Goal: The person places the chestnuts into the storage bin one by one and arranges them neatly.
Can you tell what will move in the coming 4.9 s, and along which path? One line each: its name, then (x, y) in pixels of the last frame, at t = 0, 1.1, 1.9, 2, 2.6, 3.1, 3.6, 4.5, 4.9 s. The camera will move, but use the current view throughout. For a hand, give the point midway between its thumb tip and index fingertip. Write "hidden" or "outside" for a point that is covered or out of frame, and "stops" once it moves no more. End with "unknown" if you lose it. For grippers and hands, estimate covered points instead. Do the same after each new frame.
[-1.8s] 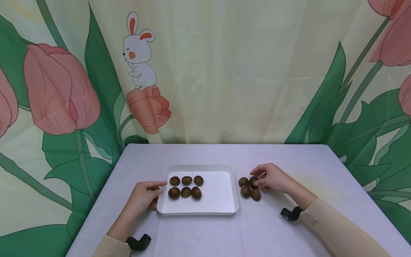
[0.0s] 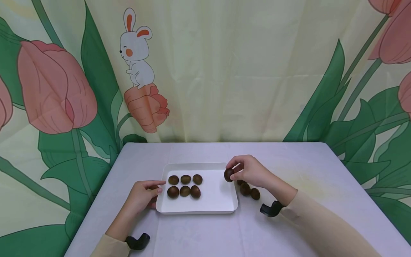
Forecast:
dark brown chestnut: (229, 175) (210, 174) (207, 179) stops
right hand: (231, 175) (211, 174) (208, 179) (207, 179) (210, 179) (210, 177) (210, 178) (229, 173) (242, 175)

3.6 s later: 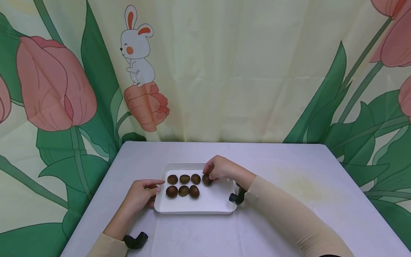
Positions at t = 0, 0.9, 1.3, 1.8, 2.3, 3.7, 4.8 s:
brown chestnut: (254, 194) (254, 194) (254, 194) (254, 194) (254, 194) (257, 181) (217, 185)
right hand: (210, 178) (229, 174) (241, 176) (255, 185) (255, 192) (258, 181) (218, 184)

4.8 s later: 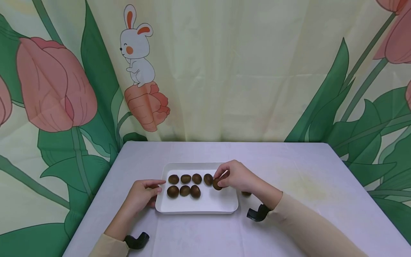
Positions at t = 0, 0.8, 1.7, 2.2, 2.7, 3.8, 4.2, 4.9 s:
brown chestnut: (218, 184) (211, 189) (208, 193) stops
brown chestnut: (243, 180) (243, 180) (243, 180) (243, 180) (243, 180) (243, 181) (244, 179) (230, 173)
right hand: (219, 184) (212, 189) (209, 192) (219, 179) (237, 171) (243, 181) (244, 179) (231, 173)

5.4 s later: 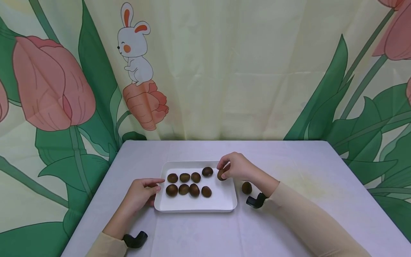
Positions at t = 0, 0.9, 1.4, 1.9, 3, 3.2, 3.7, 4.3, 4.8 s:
dark brown chestnut: (207, 172) (207, 172) (207, 172) (207, 171) (206, 179) stops
right hand: (222, 175) (221, 179) (219, 174) (210, 171) (208, 179) (208, 178) (210, 176) (209, 178) (212, 174)

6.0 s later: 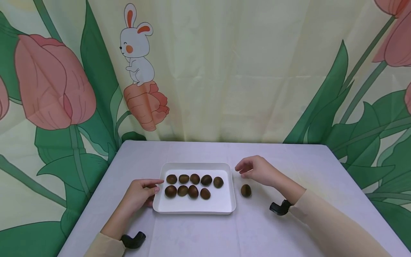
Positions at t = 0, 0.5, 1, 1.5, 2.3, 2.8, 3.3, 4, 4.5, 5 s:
brown chestnut: (246, 191) (246, 190) (247, 192) (245, 186) (227, 183) (220, 189) stops
right hand: (241, 174) (245, 186) (247, 193) (247, 187) (228, 184) (221, 190) (219, 192) (220, 190) (220, 188) (220, 185)

